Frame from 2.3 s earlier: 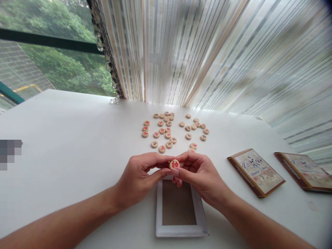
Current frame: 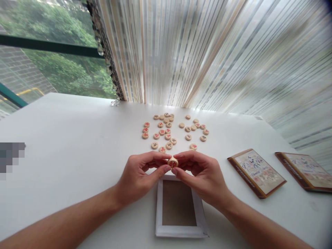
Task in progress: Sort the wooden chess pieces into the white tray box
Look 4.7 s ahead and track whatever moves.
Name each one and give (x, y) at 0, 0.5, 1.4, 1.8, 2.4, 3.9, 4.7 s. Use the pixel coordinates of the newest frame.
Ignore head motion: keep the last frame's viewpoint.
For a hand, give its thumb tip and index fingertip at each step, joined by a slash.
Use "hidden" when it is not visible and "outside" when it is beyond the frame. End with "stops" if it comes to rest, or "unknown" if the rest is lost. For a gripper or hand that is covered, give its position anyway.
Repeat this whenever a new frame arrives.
round wooden chess piece with red 帥 character: (173, 163) (173, 163) (172, 168) (173, 169) (173, 170) (171, 166) (169, 185)
left hand: (171, 168)/(173, 159) (171, 170)/(173, 158) (175, 177)/(177, 161) (176, 181)/(180, 170) (175, 178)/(177, 165) (167, 167)/(169, 167) (156, 162)/(163, 159)
right hand: (171, 173)/(173, 160) (172, 171)/(172, 159) (170, 172)/(171, 175) (168, 177)/(176, 179) (169, 186)/(173, 174) (173, 174)/(169, 164) (171, 192)/(168, 190)

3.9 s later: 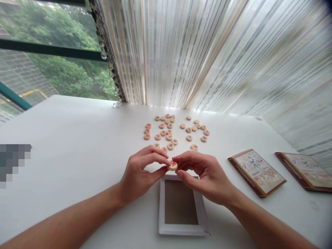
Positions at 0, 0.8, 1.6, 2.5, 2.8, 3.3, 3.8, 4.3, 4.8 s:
round wooden chess piece with red 帥 character: (173, 166) (170, 186) (168, 184) stops
left hand: (170, 167)/(171, 167) (159, 162)/(165, 159) (160, 167)/(169, 165) (160, 163)/(167, 161) (152, 146)/(155, 143) (146, 129)/(147, 129) (167, 118)/(164, 115) (172, 127)/(171, 121) (172, 125)/(168, 123)
right hand: (175, 173)/(171, 164) (173, 191)/(170, 189) (169, 187)/(167, 187) (169, 188)/(168, 187) (170, 183)/(172, 186) (192, 147)/(191, 151) (178, 124)/(179, 119) (177, 125)/(177, 122) (182, 125)/(179, 127)

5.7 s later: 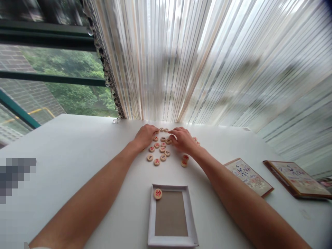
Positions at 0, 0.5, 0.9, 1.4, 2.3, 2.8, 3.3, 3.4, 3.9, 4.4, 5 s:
round wooden chess piece with black character: hidden hidden hidden (173, 143) (174, 141) (164, 151) (166, 171) (164, 175) (165, 178) (165, 180) (164, 183)
left hand: (161, 134)/(160, 129) (161, 136)/(161, 136) (161, 133)/(158, 136) (159, 133)/(158, 135) (156, 128)/(157, 129) (163, 149)/(161, 157) (166, 174)/(166, 178) (165, 177)/(166, 179) (166, 184)/(165, 179) (167, 189)/(166, 182) (166, 187)/(164, 183)
right hand: (171, 136)/(167, 135) (173, 141)/(171, 141) (173, 140)/(170, 140) (175, 138)/(173, 139) (175, 143)/(176, 142) (166, 156)/(167, 154) (163, 179)/(164, 170) (163, 182)/(163, 173) (164, 183)/(164, 177) (165, 187)/(162, 182) (164, 185)/(161, 182)

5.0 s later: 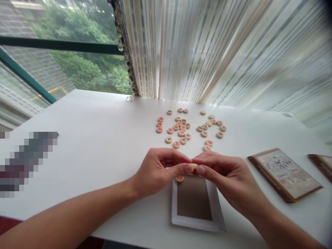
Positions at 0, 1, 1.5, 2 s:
round wooden chess piece with black character: (193, 167) (194, 164) (191, 160) (193, 162)
left hand: (199, 173)/(195, 167) (196, 166)/(195, 161) (197, 164)/(195, 158) (196, 170)/(191, 158)
right hand: (194, 169)/(191, 166) (199, 165)/(193, 157) stops

